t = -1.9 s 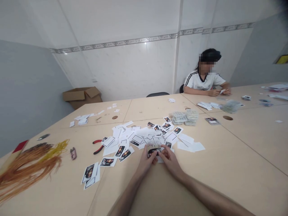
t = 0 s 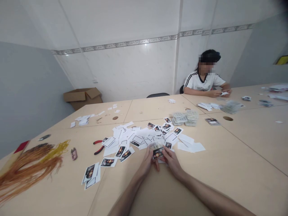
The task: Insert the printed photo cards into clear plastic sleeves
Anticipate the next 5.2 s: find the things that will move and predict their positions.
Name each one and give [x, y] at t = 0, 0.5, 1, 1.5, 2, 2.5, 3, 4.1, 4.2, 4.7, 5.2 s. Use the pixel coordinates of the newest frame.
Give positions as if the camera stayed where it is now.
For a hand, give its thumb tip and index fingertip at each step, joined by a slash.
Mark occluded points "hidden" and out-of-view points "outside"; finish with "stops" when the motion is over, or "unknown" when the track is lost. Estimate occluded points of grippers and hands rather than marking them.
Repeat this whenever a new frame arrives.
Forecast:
clear plastic sleeve: [157, 148] [156, 147] [157, 148] [157, 148] [159, 150] [160, 150] [160, 149] [160, 150] [160, 150] [154, 151] [163, 157]
left hand: [153, 149]/[155, 144] [158, 154]/[160, 154] [156, 151]/[162, 155] [152, 148]/[161, 158] [162, 158]/[164, 158] [163, 160]/[165, 160] [162, 157]/[165, 161] [158, 152]/[162, 159] [156, 152]/[161, 158] [144, 146]/[151, 152] [153, 152]/[152, 145]
right hand: [162, 150]/[159, 147] [162, 151]/[160, 153] [161, 151]/[160, 149] [161, 151]/[159, 148] [159, 154]/[159, 151] [160, 153]/[161, 156] [164, 149]/[163, 156] [165, 149]/[163, 158] [166, 148]/[163, 157] [157, 156]/[155, 156] [161, 154]/[161, 153]

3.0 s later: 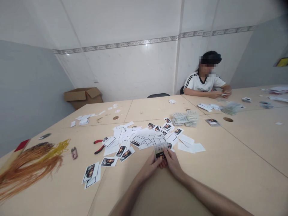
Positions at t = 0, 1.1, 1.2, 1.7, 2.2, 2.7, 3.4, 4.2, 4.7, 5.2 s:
printed photo card: [161, 155] [161, 155] [161, 155] [154, 155] [163, 156] [156, 148] [212, 118] [222, 129] [223, 131] [224, 134]
clear plastic sleeve: [160, 149] [160, 150] [160, 150] [155, 151] [163, 158] [156, 153] [212, 121] [224, 132] [225, 134] [227, 136]
left hand: [163, 157]/[165, 161] [158, 152]/[162, 159] [157, 152]/[161, 158] [144, 146]/[151, 152] [154, 152]/[152, 145] [152, 150]/[153, 150] [159, 156]/[161, 155] [161, 154]/[161, 151] [168, 166]/[168, 158] [165, 163]/[164, 155]
right hand: [164, 149]/[164, 156] [165, 149]/[163, 158] [166, 148]/[163, 158] [158, 156]/[155, 156] [161, 154]/[161, 153] [161, 153]/[161, 146] [219, 119]/[218, 120] [219, 134]/[224, 130] [221, 137]/[227, 128] [202, 135]/[198, 128]

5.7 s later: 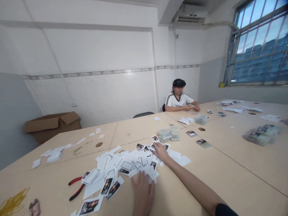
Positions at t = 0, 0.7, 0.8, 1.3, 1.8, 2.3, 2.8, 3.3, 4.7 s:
printed photo card: hidden [156, 149] [156, 147] [157, 148] [144, 168] [141, 166] [140, 167] [140, 167] [146, 165]
left hand: [151, 182]/[149, 176] [153, 184]/[157, 181] [154, 186]/[158, 182] [152, 183]/[156, 178] [142, 176]/[143, 171] [140, 175]/[140, 173] [140, 176]/[138, 172] [140, 176]/[139, 174] [141, 178]/[140, 179]
right hand: [154, 150]/[153, 144] [156, 149]/[156, 149] [158, 147]/[158, 150] [162, 145]/[159, 146] [145, 167]/[143, 167] [142, 177]/[138, 175] [141, 176]/[138, 173] [142, 176]/[139, 172] [144, 167]/[143, 169]

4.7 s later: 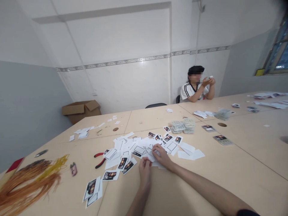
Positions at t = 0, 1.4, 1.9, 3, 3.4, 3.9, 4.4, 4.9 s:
printed photo card: [156, 151] [159, 148] [160, 148] [159, 147] [156, 147] [151, 153] [144, 159] [141, 158]
left hand: [150, 161]/[150, 161] [151, 161]/[150, 161] [150, 161]/[149, 162] [147, 161]/[142, 155] [148, 159]/[145, 154] [145, 156]/[141, 151] [143, 158]/[135, 153] [141, 157]/[133, 154]
right hand: [154, 152]/[153, 153] [158, 146]/[157, 148] [159, 144]/[160, 147] [161, 141]/[161, 145] [157, 145]/[157, 145] [153, 151]/[154, 148] [149, 161]/[150, 153] [153, 164]/[149, 154]

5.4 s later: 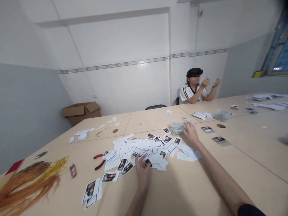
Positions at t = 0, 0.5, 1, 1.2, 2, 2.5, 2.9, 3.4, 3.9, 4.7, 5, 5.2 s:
printed photo card: [147, 162] [146, 164] [146, 164] [146, 164] [160, 170] [160, 172] [161, 174] [157, 169] [156, 166] [150, 167] [149, 167] [153, 153]
clear plastic sleeve: hidden [176, 128] [177, 129] [178, 129] [160, 152] [161, 157] [161, 156] [148, 152] [144, 152] stops
left hand: [149, 162]/[141, 155] [148, 162]/[141, 156] [149, 162]/[142, 156] [149, 162]/[142, 156] [163, 170]/[161, 166] [162, 168]/[159, 157] [162, 167]/[160, 158] [142, 158]/[155, 159] [139, 157]/[152, 156] [138, 157]/[149, 154] [137, 157]/[148, 154] [139, 156]/[150, 156]
right hand: [184, 129]/[183, 123] [178, 133]/[175, 127] [180, 131]/[178, 131] [181, 127]/[181, 126] [158, 144]/[155, 142] [162, 147]/[158, 149] [159, 146]/[157, 148] [156, 142]/[153, 146] [157, 160]/[151, 155] [152, 173]/[155, 179] [153, 173]/[151, 171] [159, 154]/[157, 154]

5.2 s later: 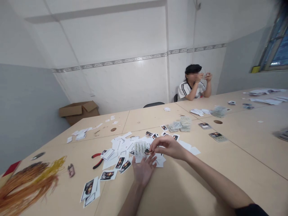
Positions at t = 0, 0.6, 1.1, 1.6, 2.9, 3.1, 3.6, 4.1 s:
printed photo card: [149, 151] [156, 144] [151, 141] [149, 145] [153, 162] [154, 162] [153, 159] [153, 158]
clear plastic sleeve: [140, 150] [140, 151] [144, 156] [149, 161] [149, 163] [151, 165] [152, 166] [152, 168]
left hand: [136, 155]/[148, 154] [135, 156]/[148, 153] [137, 160]/[154, 160] [143, 162]/[155, 155] [145, 160]/[150, 150] [149, 162]/[153, 153] [150, 162]/[154, 157] [150, 161]/[154, 156]
right hand: [154, 152]/[153, 152] [163, 140]/[156, 144] [154, 136]/[152, 140] [152, 140]/[148, 144] [153, 171]/[152, 163] [153, 170]/[153, 162] [153, 171]/[152, 163] [155, 166]/[151, 162]

